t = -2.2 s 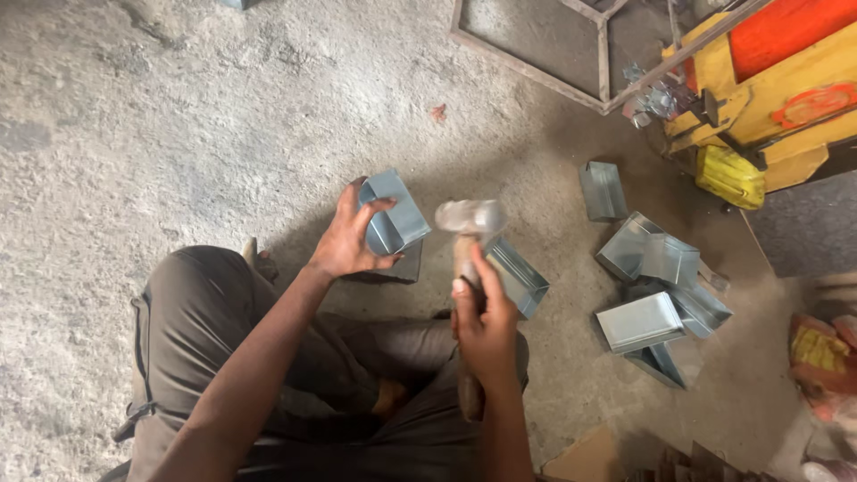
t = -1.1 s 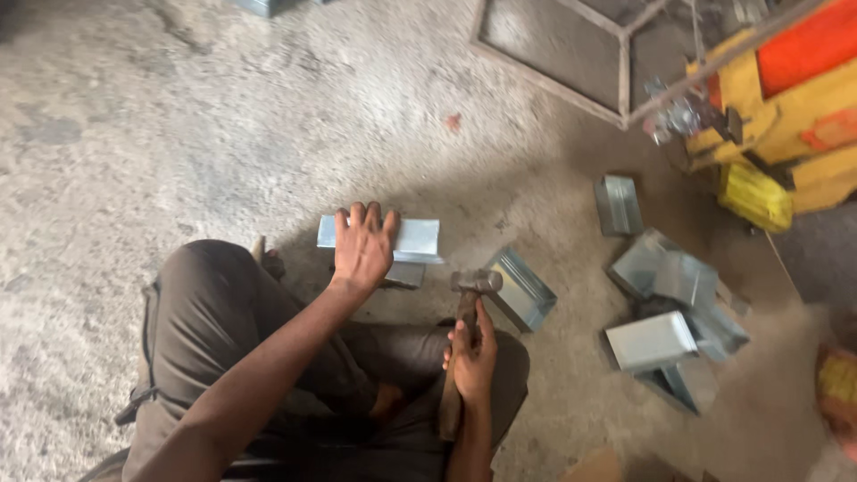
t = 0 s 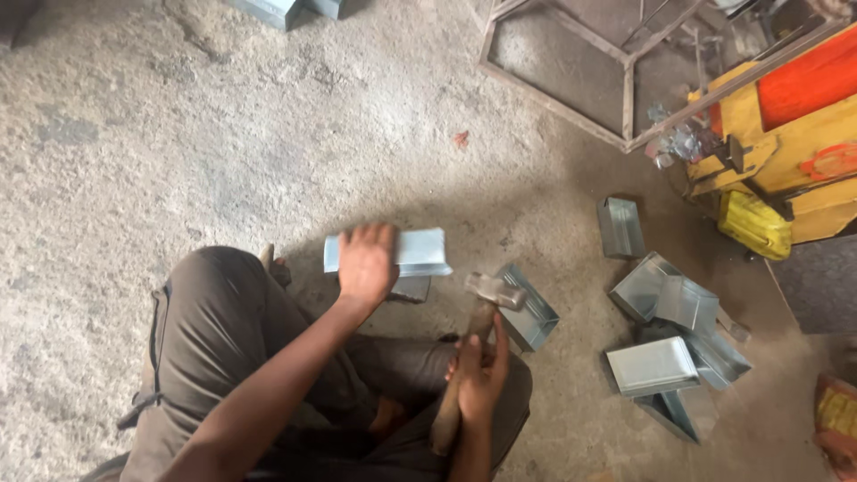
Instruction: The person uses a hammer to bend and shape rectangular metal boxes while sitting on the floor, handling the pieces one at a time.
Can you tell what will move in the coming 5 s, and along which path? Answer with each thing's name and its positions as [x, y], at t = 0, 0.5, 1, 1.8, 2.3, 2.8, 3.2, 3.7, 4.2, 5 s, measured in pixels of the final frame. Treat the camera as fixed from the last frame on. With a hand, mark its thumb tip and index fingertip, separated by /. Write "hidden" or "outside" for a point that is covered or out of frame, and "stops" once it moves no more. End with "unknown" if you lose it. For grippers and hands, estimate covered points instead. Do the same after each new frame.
hammer with wooden handle: [479, 328] [505, 337] [499, 335] [487, 333] [485, 330] [456, 278] [450, 289] [445, 293] [399, 287] [402, 274]
rectangular sheet-metal box: [386, 252] [411, 283] [405, 284] [411, 245] [387, 247] [380, 253] [378, 254] [407, 253] [419, 252] [415, 250]
left hand: [384, 248]/[390, 228] [399, 236]/[404, 246] [397, 251]/[402, 251] [373, 257]/[371, 238] [394, 247]/[403, 229] [393, 248]/[396, 236] [392, 249]/[402, 228] [362, 261]/[358, 235] [368, 264]/[363, 246] [359, 256]/[358, 243]
right hand: [474, 337]/[497, 313] [496, 341]/[521, 323] [493, 338]/[514, 320] [477, 339]/[500, 317] [478, 337]/[498, 316] [445, 292]/[457, 263] [441, 301]/[455, 273] [430, 312]/[463, 278] [387, 303]/[406, 270] [391, 289]/[415, 254]

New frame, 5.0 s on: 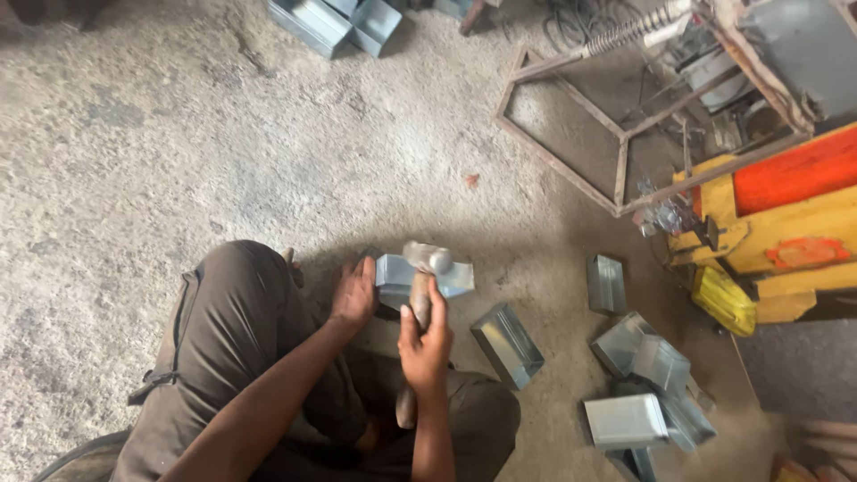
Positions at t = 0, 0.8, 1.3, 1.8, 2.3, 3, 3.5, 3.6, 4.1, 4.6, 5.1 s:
hammer with wooden handle: [420, 297] [480, 319] [406, 301] [536, 312] [485, 312] [488, 319] [664, 303] [600, 293] [649, 284] [493, 290] [609, 316]
rectangular sheet-metal box: [423, 278] [422, 282] [422, 279] [420, 280] [427, 276] [439, 278] [441, 284] [442, 284] [446, 281] [447, 280] [387, 279]
left hand: [370, 276]/[370, 264] [368, 282]/[372, 268] [367, 283]/[369, 264] [419, 263]/[430, 244] [419, 259]/[429, 246] [399, 288]/[398, 273] [402, 291]/[401, 273] [402, 290]/[402, 271] [406, 285]/[404, 269] [406, 279]/[407, 268] [412, 281]/[411, 271]
right hand: [409, 310]/[435, 280] [454, 324]/[493, 310] [399, 306]/[427, 282] [511, 331]/[552, 302] [465, 324]/[489, 297] [469, 338]/[504, 303] [606, 310]/[693, 325] [545, 292]/[618, 292] [599, 300]/[693, 281] [475, 312]/[508, 275] [566, 338]/[633, 323]

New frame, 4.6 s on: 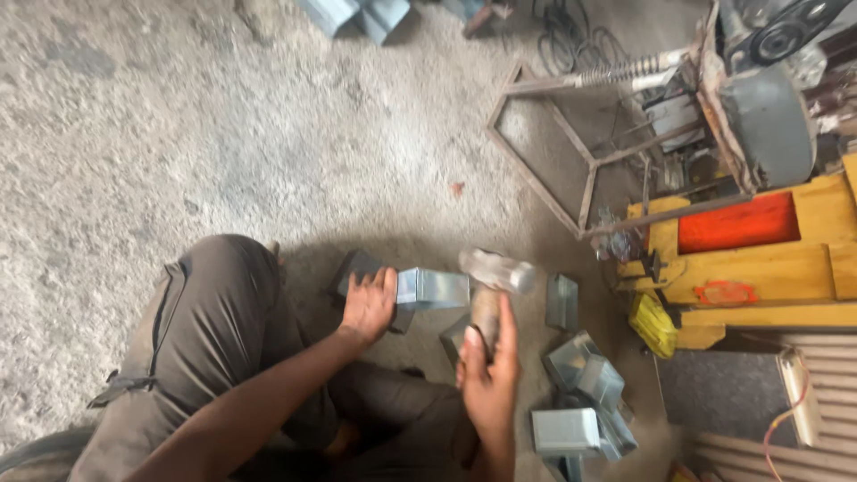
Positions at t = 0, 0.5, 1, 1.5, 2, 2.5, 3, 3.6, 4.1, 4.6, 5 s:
hammer with wooden handle: [487, 313] [604, 355] [476, 345] [705, 426] [587, 329] [468, 306] [468, 332] [494, 352] [485, 352] [496, 297] [470, 330]
rectangular sheet-metal box: [428, 289] [369, 285] [372, 292] [424, 299] [431, 298] [428, 289] [429, 295] [378, 278] [380, 277] [426, 290] [428, 293]
right hand: [469, 335]/[503, 299] [562, 374]/[625, 364] [466, 357]/[487, 329] [602, 379]/[694, 403] [539, 351]/[613, 317] [453, 339]/[490, 299] [433, 352]/[484, 319] [482, 367]/[511, 344] [478, 366]/[503, 344] [471, 320]/[507, 283] [451, 353]/[482, 323]

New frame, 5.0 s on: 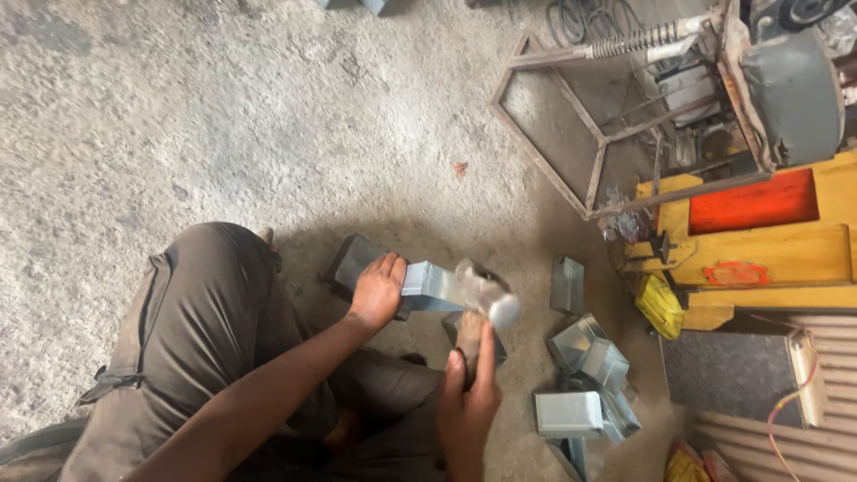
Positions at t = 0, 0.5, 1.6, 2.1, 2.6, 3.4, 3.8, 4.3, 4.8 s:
hammer with wooden handle: [473, 329] [463, 341] [485, 348] [481, 362] [471, 352] [477, 339] [481, 335] [445, 330] [453, 339]
rectangular sheet-metal box: [430, 287] [430, 287] [416, 282] [412, 288] [384, 279] [383, 277] stops
left hand: [396, 283]/[400, 264] [395, 283]/[399, 270] [378, 279]/[384, 253] [381, 276]/[398, 252] [403, 282]/[407, 271] [405, 282]/[405, 272] [404, 281]/[406, 269] [400, 276]/[399, 269] [399, 274]/[401, 266]
right hand: [453, 353]/[485, 321] [442, 355]/[483, 327] [480, 362]/[502, 335] [476, 374]/[499, 354] [467, 372]/[486, 343] [469, 354]/[490, 326] [463, 336]/[505, 313] [434, 341]/[465, 315] [445, 352]/[466, 327]

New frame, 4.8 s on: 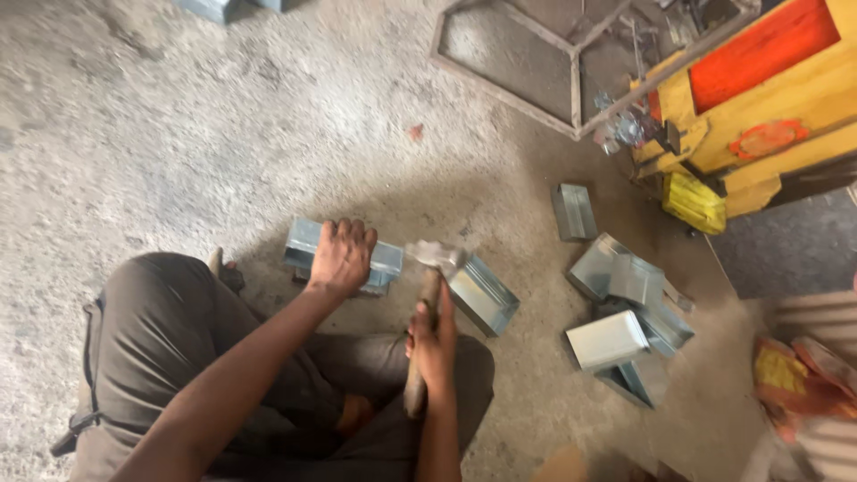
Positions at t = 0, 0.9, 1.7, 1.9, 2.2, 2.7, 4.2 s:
hammer with wooden handle: [428, 295] [453, 319] [446, 320] [448, 323] [446, 310] [441, 300] [395, 314]
rectangular sheet-metal box: [344, 253] [345, 266] [348, 265] [349, 267] [322, 235] outside hidden
rectangular sheet-metal box: [483, 295] [483, 295] [483, 295] [483, 295] [483, 295] [483, 295] [437, 240]
left hand: [362, 248]/[364, 240] [330, 230]/[332, 210] [342, 317]/[347, 330] [332, 304]/[333, 318] [306, 267]/[315, 268] outside [415, 243]/[421, 235]
right hand: [420, 309]/[441, 281] [455, 305]/[458, 298] [445, 307]/[450, 298] [445, 310]/[450, 301] [441, 302]/[449, 296] [420, 262]/[438, 256] [387, 316]/[403, 295]

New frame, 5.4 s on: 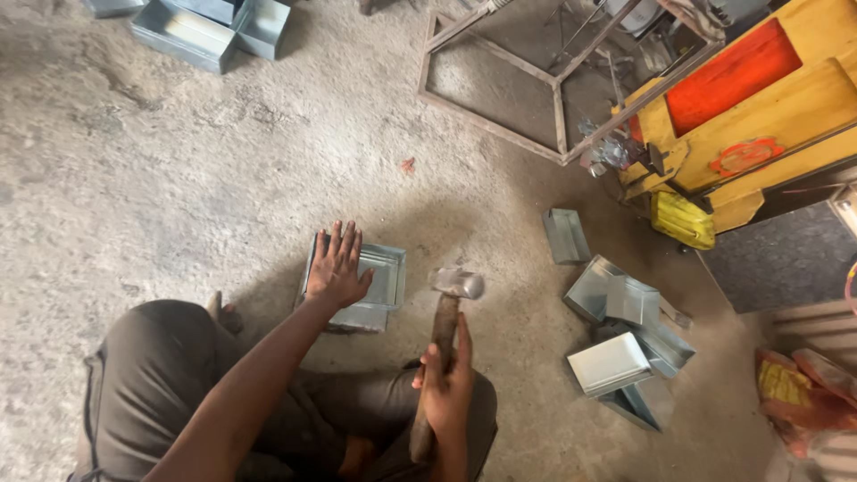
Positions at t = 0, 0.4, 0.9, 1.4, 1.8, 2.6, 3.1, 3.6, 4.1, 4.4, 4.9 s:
hammer with wooden handle: [443, 332] [421, 345] [428, 345] [418, 343] [427, 343] [427, 348] [433, 329] [415, 329] [430, 334] [470, 322] [447, 321]
rectangular sheet-metal box: [359, 272] [358, 279] [355, 286] [350, 301] [344, 281] [358, 273] [354, 292] [346, 303] [342, 290] [339, 293] [327, 292]
left hand: [371, 269]/[356, 229] [365, 272]/[357, 232] [358, 286]/[354, 241] [348, 280]/[345, 264] [353, 305]/[337, 260] [361, 293]/[352, 238] [350, 314]/[347, 256] [335, 286]/[343, 258] [340, 275]/[345, 263] [348, 297]/[341, 271] [331, 287]/[333, 260]
right hand: [430, 347]/[458, 318] [405, 348]/[429, 321] [414, 352]/[437, 322] [407, 345]/[429, 319] [415, 347]/[438, 324] [416, 354]/[437, 326] [423, 339]/[446, 312] [403, 340]/[425, 317] [416, 343]/[446, 315] [451, 347]/[490, 312] [433, 341]/[467, 310]

